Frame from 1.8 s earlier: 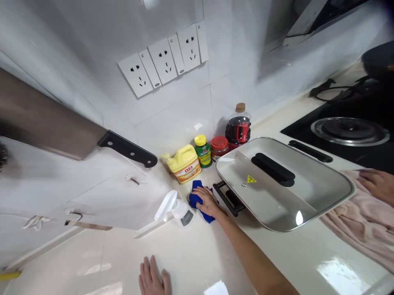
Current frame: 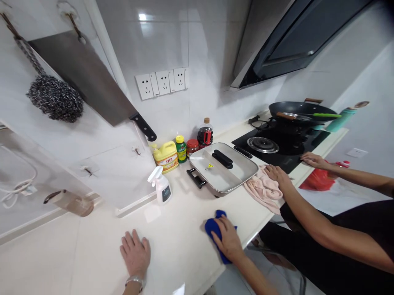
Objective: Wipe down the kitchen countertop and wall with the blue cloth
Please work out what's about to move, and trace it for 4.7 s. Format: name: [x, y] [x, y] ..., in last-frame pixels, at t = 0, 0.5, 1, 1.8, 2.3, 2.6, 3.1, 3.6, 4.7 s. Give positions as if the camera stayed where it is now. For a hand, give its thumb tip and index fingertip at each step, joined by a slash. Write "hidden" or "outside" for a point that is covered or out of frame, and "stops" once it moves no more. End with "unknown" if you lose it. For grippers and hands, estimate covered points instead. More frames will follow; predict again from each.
blue cloth: [219, 234] [221, 222] [186, 196] [182, 171] [181, 188] [185, 210] [166, 253] [156, 239] [163, 232]
left hand: [142, 240]/[133, 232] [136, 246]/[132, 234] [137, 246]/[133, 233] [136, 248]/[132, 233] [136, 247]/[133, 234] [136, 248]/[133, 235] [152, 245]/[149, 230] [156, 249]/[155, 232] [170, 242]/[171, 229]
right hand: [214, 232]/[215, 220] [212, 220]/[217, 208] [183, 197]/[183, 188] [178, 171]/[182, 165] [178, 188]/[180, 180] [181, 213]/[184, 201] [171, 244]/[170, 230] [221, 249]/[216, 238] [220, 249]/[216, 238]

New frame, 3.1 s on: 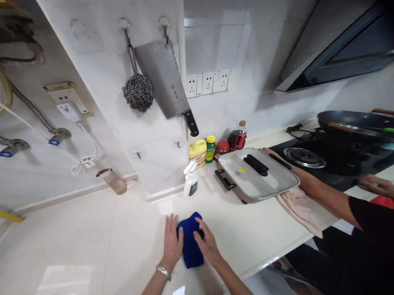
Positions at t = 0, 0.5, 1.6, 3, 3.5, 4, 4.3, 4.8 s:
blue cloth: [191, 239] [182, 225] [188, 220] [135, 197] [137, 186] [137, 206] [153, 229] [168, 239]
left hand: [178, 229]/[176, 216] [181, 234]/[181, 218] [194, 231]/[196, 220] [139, 199]/[140, 192] [143, 187]/[144, 181] [143, 209]/[144, 201] [157, 237]/[160, 228] [174, 251]/[177, 232]
right hand: [197, 233]/[196, 220] [245, 252]/[241, 240] [244, 251]/[241, 240] unknown

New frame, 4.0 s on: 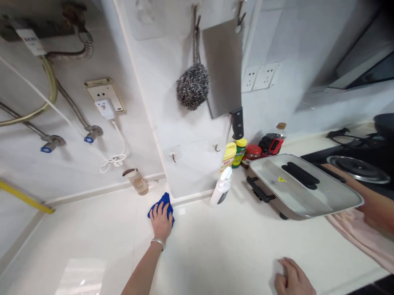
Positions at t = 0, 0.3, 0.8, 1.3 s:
blue cloth: [162, 210] [181, 236] [199, 250] [196, 248]
left hand: [169, 214]/[169, 205] [187, 247]/[188, 237] [206, 266]/[208, 244] [190, 241]/[194, 231]

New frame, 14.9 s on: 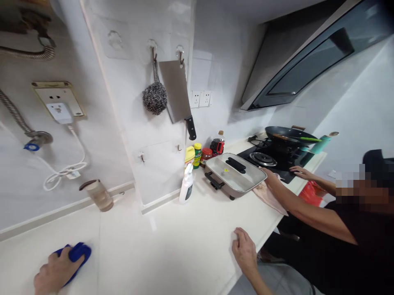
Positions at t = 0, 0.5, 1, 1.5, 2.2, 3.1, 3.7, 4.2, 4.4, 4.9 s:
blue cloth: [73, 259] [155, 260] [164, 251] [190, 266] [203, 264] [200, 248] [199, 258] [187, 209] [176, 245] [163, 275]
left hand: [82, 250]/[74, 251] [159, 272]/[158, 256] [153, 247]/[163, 243] [182, 263]/[185, 255] [194, 273]/[195, 272] [185, 249]/[181, 245] [183, 257]/[182, 261] [148, 220]/[145, 217] [146, 266]/[144, 262] outside
right hand: [238, 242]/[235, 233] [239, 244]/[236, 235] [239, 245]/[236, 236] [219, 249]/[214, 243] [212, 247]/[206, 243] [215, 244]/[211, 247] [207, 232]/[204, 233] [226, 212]/[226, 201] [218, 264]/[207, 254] outside

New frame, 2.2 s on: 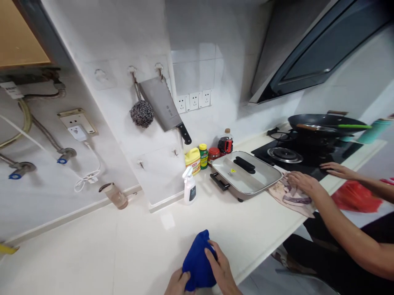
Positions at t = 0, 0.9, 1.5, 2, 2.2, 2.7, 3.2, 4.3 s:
blue cloth: [199, 262] [198, 247] [196, 256] [174, 212] [167, 242] [161, 266] [158, 262] [160, 233]
left hand: [190, 269]/[194, 268] [183, 246]/[182, 243] [179, 253]/[180, 257] [143, 220]/[143, 217] [143, 258]/[143, 254] outside outside [126, 238]/[132, 229]
right hand: [207, 247]/[205, 242] [212, 245]/[210, 247] [207, 232]/[205, 233] [208, 217]/[203, 208] [200, 263]/[189, 254] [167, 285]/[163, 287] [185, 273]/[174, 262] [180, 213]/[178, 208]

